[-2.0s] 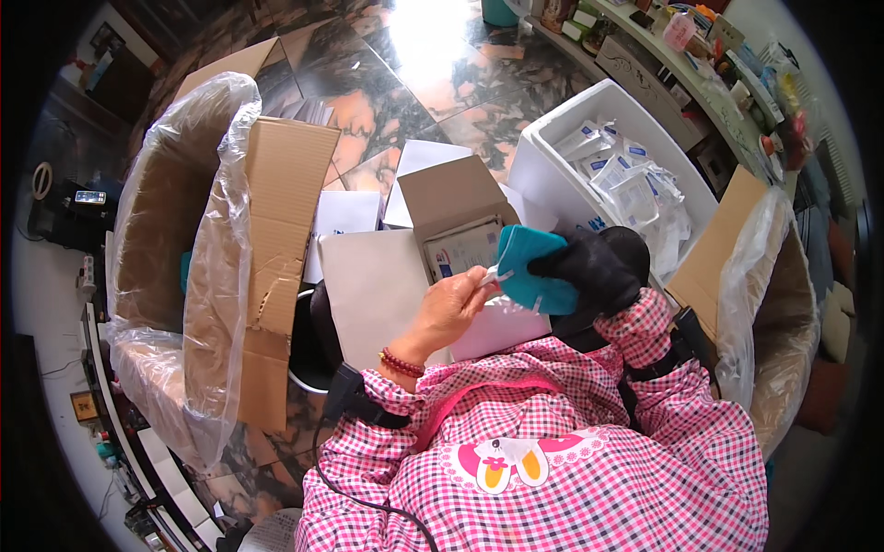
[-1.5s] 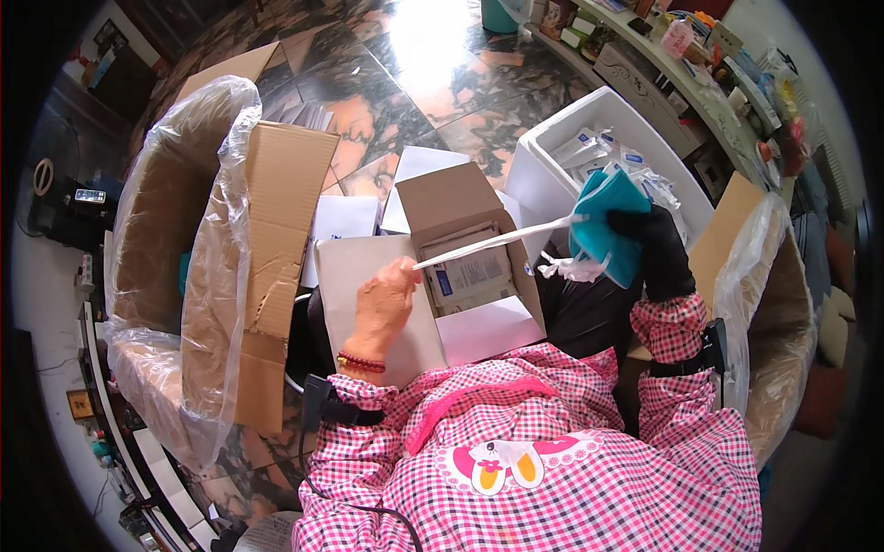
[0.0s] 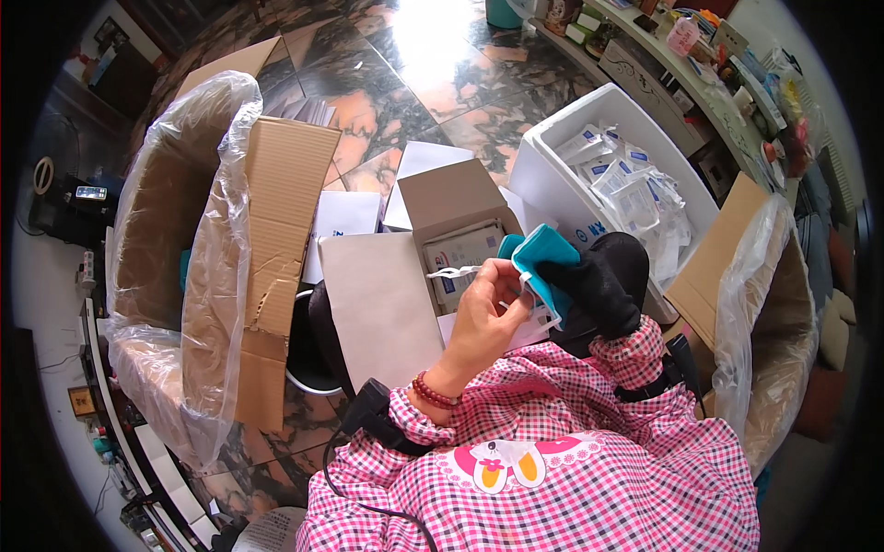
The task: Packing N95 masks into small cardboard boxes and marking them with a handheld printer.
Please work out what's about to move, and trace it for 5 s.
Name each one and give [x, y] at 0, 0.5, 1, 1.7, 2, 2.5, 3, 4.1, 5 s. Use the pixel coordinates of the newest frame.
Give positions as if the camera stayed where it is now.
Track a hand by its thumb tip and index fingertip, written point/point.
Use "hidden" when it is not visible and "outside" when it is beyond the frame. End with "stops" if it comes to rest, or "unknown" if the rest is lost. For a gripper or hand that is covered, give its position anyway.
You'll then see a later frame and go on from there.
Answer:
stack of teal N95 masks: [541, 266] [590, 252] [555, 273] [612, 264] [556, 308] [514, 365] [766, 269] [530, 257] [615, 209]
left hand: [529, 292]/[525, 272] [457, 298]/[451, 292] [515, 301]/[519, 278] [440, 282]/[444, 313] [487, 306]/[482, 299] [494, 342]/[499, 322] [313, 328]/[326, 354] [313, 345]/[316, 338] [495, 310]/[494, 320]
right hand: [541, 272]/[532, 260] [601, 243]/[594, 229] [564, 276]/[565, 259] [640, 253]/[609, 212] [560, 300]/[530, 251] [504, 349]/[500, 354] [758, 263]/[736, 245] [548, 263]/[566, 257] [631, 194]/[615, 181]

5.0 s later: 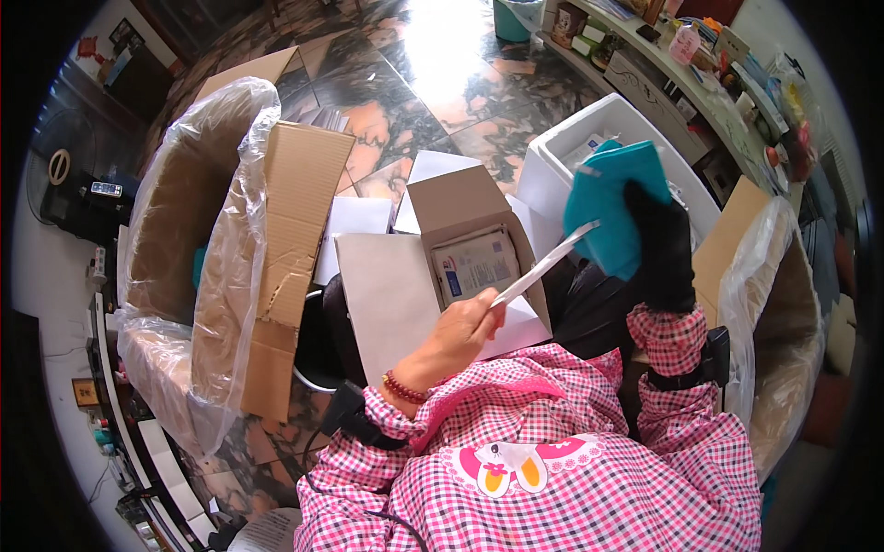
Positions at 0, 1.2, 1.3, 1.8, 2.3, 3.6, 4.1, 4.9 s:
stack of teal N95 masks: [613, 207] [601, 231] [607, 229] [561, 290] [510, 371] [758, 284] [538, 291] [528, 282]
left hand: [500, 306]/[499, 316] [436, 290]/[447, 310] [427, 293]/[434, 310] [465, 300]/[455, 302] [491, 351]/[495, 332] [375, 341]/[383, 354] [317, 350]/[323, 344] [384, 334]/[380, 328]
right hand: [627, 191]/[613, 181] [622, 211]/[607, 201] [629, 208]/[609, 195] [572, 275]/[558, 232] [495, 347]/[490, 349] [722, 282]/[694, 267] [557, 263]/[535, 262] [546, 263]/[528, 254]

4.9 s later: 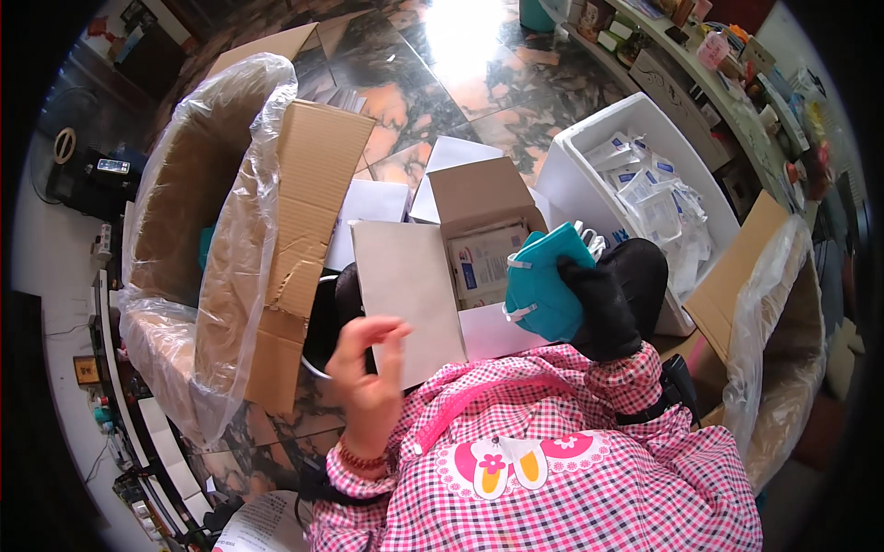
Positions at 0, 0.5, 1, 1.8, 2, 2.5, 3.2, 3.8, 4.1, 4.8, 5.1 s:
stack of teal N95 masks: [547, 283] [502, 262] [505, 324] [504, 341] [501, 337] [443, 292] [477, 310] [454, 294] [460, 299] [468, 301] [453, 284]
bunch of white elastic straps: hidden hidden hidden hidden hidden [512, 282] [505, 266] [498, 252] [483, 341] [483, 313] [482, 302]
left hand: [399, 333]/[395, 326] [497, 279]/[474, 262] [496, 314]/[486, 286] [509, 291]/[496, 294] [506, 288]/[494, 295] [418, 230]/[432, 256] [481, 249]/[468, 273] [437, 223]/[446, 256] [454, 229]/[456, 262] [472, 235]/[471, 271] [445, 220]/[447, 260]
right hand: [567, 265]/[548, 253] [561, 303]/[560, 277] [522, 301]/[502, 274] [529, 303]/[521, 295] [532, 322]/[526, 314] [547, 278]/[534, 260] [505, 317]/[490, 301] [508, 277]/[495, 263] [465, 311]/[458, 301] [479, 322]/[472, 311] [481, 364]/[475, 358]

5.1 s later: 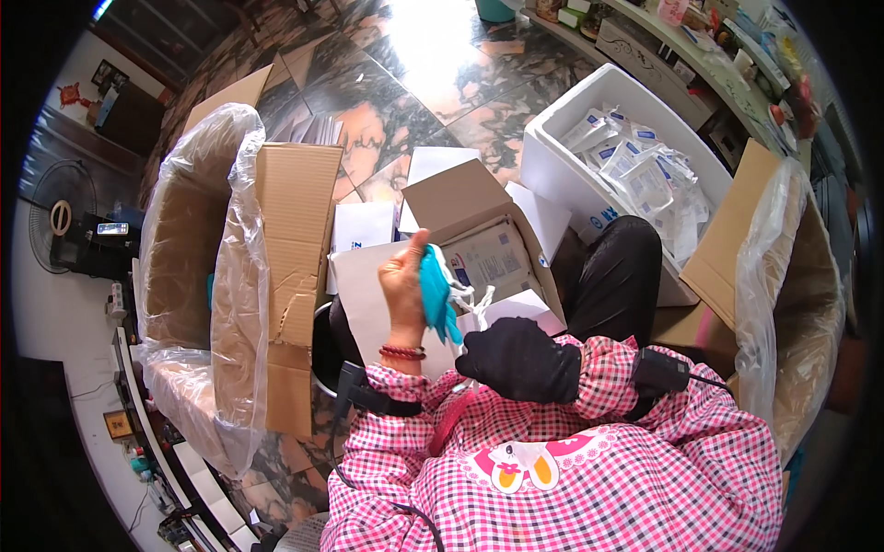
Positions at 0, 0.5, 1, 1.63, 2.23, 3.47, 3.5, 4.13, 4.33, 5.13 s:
stack of teal N95 masks: [438, 294] [440, 297] [501, 331] [356, 265] [431, 320] [481, 305] [483, 306] [502, 314] [505, 316] [481, 335]
bunch of white elastic straps: [470, 306] [483, 337] [523, 245] [544, 347] [471, 272] [494, 270] [492, 270] [519, 266] [517, 264] [498, 274]
left hand: [419, 233]/[429, 272] [426, 240]/[432, 277] [497, 283]/[491, 308] [331, 242]/[350, 251] [396, 248]/[438, 296] [467, 306]/[461, 289] [471, 306]/[464, 291] [495, 284]/[481, 283] [493, 274]/[480, 280] [483, 272]/[469, 286]
right hand: [477, 367]/[470, 362] [489, 382]/[478, 377] [521, 261]/[512, 264] [546, 339]/[543, 344] [467, 271]/[460, 274] [495, 286]/[497, 272] [494, 286]/[496, 272] [518, 261]/[505, 251] [518, 258]/[504, 244] [494, 283]/[492, 265]

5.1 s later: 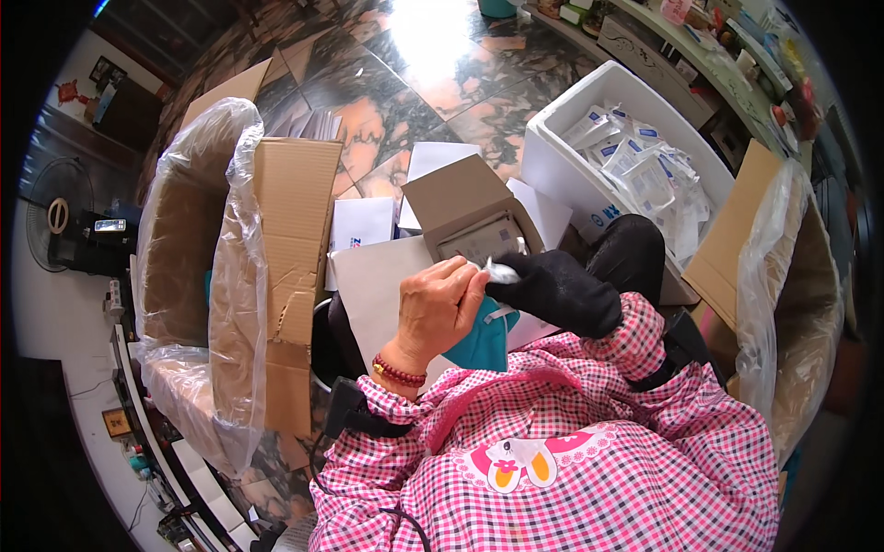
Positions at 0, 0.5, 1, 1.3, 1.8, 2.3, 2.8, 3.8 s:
stack of teal N95 masks: [482, 334] [510, 327] [486, 342] [477, 325] [527, 327] [513, 340] [525, 332] [489, 326]
bunch of white elastic straps: [500, 272] [512, 250] [513, 308] [501, 353] [554, 257] [540, 268] [531, 272] [506, 293]
left hand: [485, 270]/[470, 284] [497, 269]/[486, 285] [497, 265]/[480, 290] [488, 248]/[472, 282] [516, 278]/[506, 283] [521, 305]/[499, 302] [533, 314]/[507, 315] [474, 250]/[473, 272]
right hand: [496, 282]/[494, 263] [501, 273]/[492, 255] [497, 338]/[491, 326] [489, 368]/[490, 357] [532, 291]/[524, 265] [516, 285]/[516, 277] [517, 294]/[526, 283] [492, 318]/[487, 306]

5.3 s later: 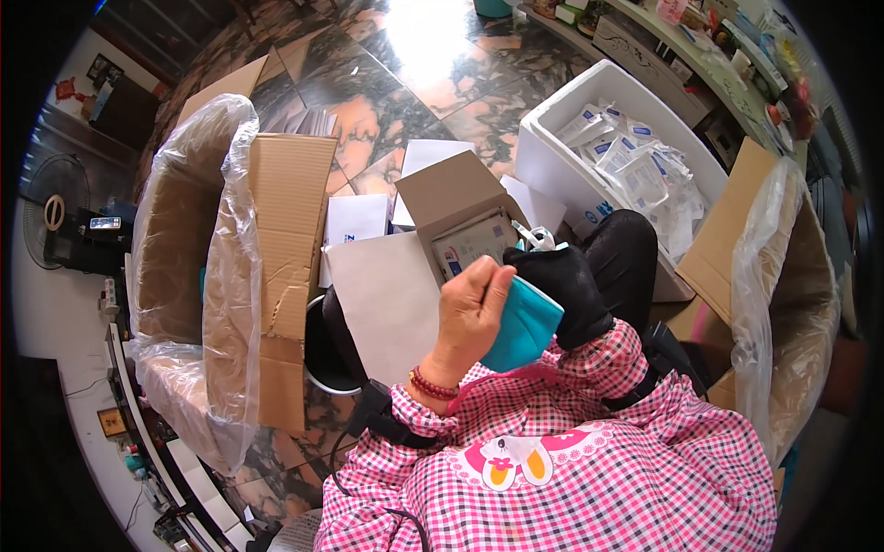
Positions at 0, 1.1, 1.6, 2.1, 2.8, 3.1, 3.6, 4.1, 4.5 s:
stack of teal N95 masks: [522, 323] [492, 312] [458, 298] [490, 334] [148, 288] [193, 309] [219, 326] [250, 342] [254, 343]
bunch of white elastic straps: [536, 240] [534, 252] [533, 274] [514, 270] [573, 251] [748, 217] [804, 303] hidden hidden
left hand: [513, 272]/[494, 286] [526, 300]/[508, 291] [430, 266]/[423, 286] [510, 296]/[494, 293] [110, 287]/[107, 282] [171, 284]/[161, 276] [194, 288]/[198, 292] [215, 297]/[213, 304] [221, 300]/[218, 303]
right hand: [513, 275]/[509, 262] [520, 271]/[520, 261] [529, 283]/[533, 280] [512, 287]/[507, 271] [602, 224]/[594, 215] [793, 211]/[787, 196] [810, 319]/[808, 318] [803, 264]/[801, 261] [793, 196]/[789, 188]

